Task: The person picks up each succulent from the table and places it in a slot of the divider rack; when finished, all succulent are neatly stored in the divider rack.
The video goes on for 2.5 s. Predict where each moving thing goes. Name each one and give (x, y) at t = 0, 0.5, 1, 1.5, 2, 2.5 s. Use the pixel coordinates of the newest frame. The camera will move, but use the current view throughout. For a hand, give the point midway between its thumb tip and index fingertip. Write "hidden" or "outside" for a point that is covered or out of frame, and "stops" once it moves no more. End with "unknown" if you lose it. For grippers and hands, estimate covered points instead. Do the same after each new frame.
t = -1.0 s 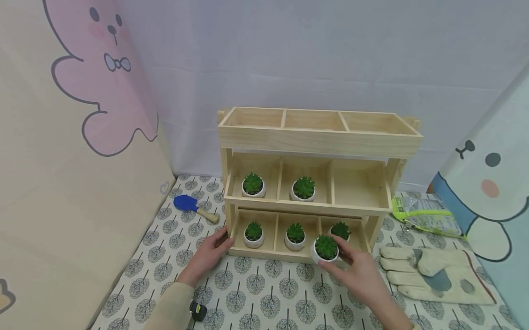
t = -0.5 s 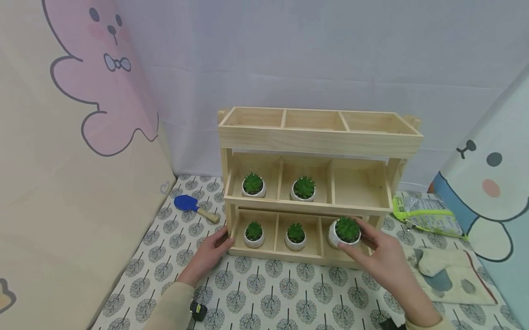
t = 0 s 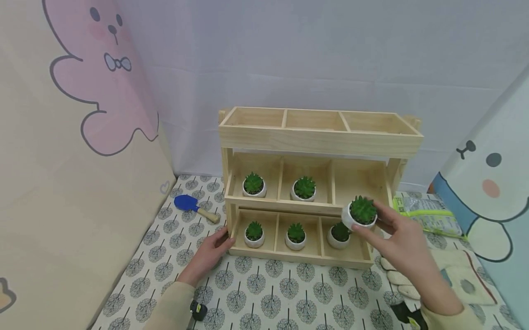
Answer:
green succulent in white pot: (360, 214) (362, 192) (360, 185) (356, 184) (356, 185) (357, 189)
right hand: (359, 214) (362, 193) (360, 186) (353, 184) (352, 187) (355, 191)

